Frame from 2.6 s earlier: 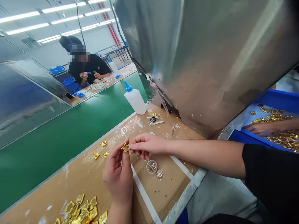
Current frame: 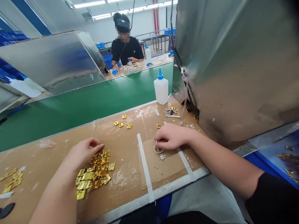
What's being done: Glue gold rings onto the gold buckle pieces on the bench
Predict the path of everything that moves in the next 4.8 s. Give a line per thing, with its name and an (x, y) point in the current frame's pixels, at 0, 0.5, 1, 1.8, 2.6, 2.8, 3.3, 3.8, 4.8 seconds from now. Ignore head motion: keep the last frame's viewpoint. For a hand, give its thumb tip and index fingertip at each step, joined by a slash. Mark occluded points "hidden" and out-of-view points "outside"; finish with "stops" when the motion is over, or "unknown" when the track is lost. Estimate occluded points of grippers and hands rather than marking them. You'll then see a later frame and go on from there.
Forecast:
thin glue applicator stick: (157, 145) (158, 144) (155, 126) (155, 126) (157, 144) stops
left hand: (107, 144)/(99, 147) (151, 125)/(152, 124) (155, 132)/(155, 126) (154, 132)/(155, 126) (152, 130)/(152, 123) (150, 130)/(151, 123) (151, 128)/(151, 122) (152, 128)/(152, 121) (150, 130)/(150, 123)
right hand: (159, 144)/(167, 143) (161, 144)/(168, 142) (158, 122)/(165, 127) (157, 124)/(164, 128) (154, 140)/(165, 140) (156, 126)/(158, 125) (150, 124)/(151, 124) (151, 121)/(150, 123) (150, 125)/(151, 126)

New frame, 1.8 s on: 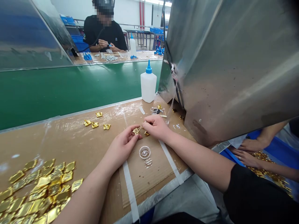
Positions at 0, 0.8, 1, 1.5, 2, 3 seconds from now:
thin glue applicator stick: (141, 127) (143, 148) stops
left hand: (140, 134)/(140, 127) (137, 132)/(136, 123) (134, 132)/(136, 123) (135, 129)/(135, 122) (137, 130)/(137, 121) (134, 132)/(134, 122)
right hand: (144, 124)/(151, 129) (140, 143)/(152, 143) (142, 126)/(143, 126) (135, 125)/(136, 125) (137, 121)/(136, 123) (135, 125)/(135, 127)

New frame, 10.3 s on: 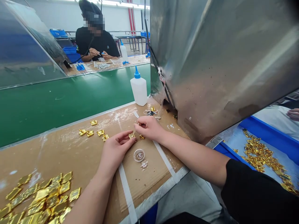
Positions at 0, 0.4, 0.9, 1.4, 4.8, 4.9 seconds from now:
thin glue applicator stick: (135, 129) (138, 152) (136, 131) (135, 131) hidden hidden
right hand: (135, 126)/(143, 129) (136, 146)/(145, 144) (136, 125)/(146, 129) (135, 127)/(141, 131) unknown

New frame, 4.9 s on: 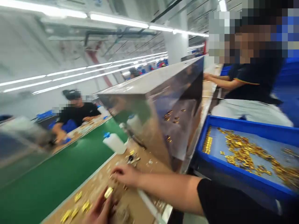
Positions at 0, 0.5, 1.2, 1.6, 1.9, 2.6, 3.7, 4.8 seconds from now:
gold buckle piece: (109, 192) (104, 195) (105, 195) (104, 196) (105, 195) (104, 197) (105, 202) (104, 210)
small gold ring: hidden (103, 191) (103, 192) (104, 187) (104, 185) (100, 200) hidden hidden
left hand: (113, 189)/(111, 186) (104, 200)/(104, 189) (105, 199)/(104, 188) (103, 200)/(104, 190) (103, 199)/(103, 190) (104, 202)/(104, 191) (102, 206)/(107, 194) (86, 218)/(88, 213)
right hand: (108, 180)/(112, 179) (99, 192)/(105, 189) (99, 194)/(106, 189) (101, 188)/(105, 184) (99, 188)/(104, 184) (102, 199)/(101, 202) (100, 197)/(101, 191) (109, 193)/(109, 195)

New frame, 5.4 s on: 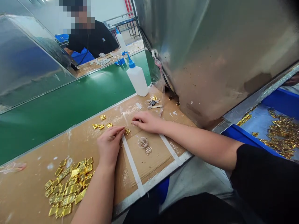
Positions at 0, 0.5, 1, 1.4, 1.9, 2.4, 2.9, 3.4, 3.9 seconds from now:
left hand: (124, 130)/(126, 128) (124, 129)/(125, 127) (120, 130)/(122, 127) (126, 136)/(121, 125) (127, 135)/(125, 128) (126, 134)/(127, 130) (124, 134)/(128, 132) stops
right hand: (132, 123)/(134, 125) (125, 129)/(127, 128) (124, 129)/(126, 131) (127, 129)/(129, 129) (126, 132)/(129, 132) stops

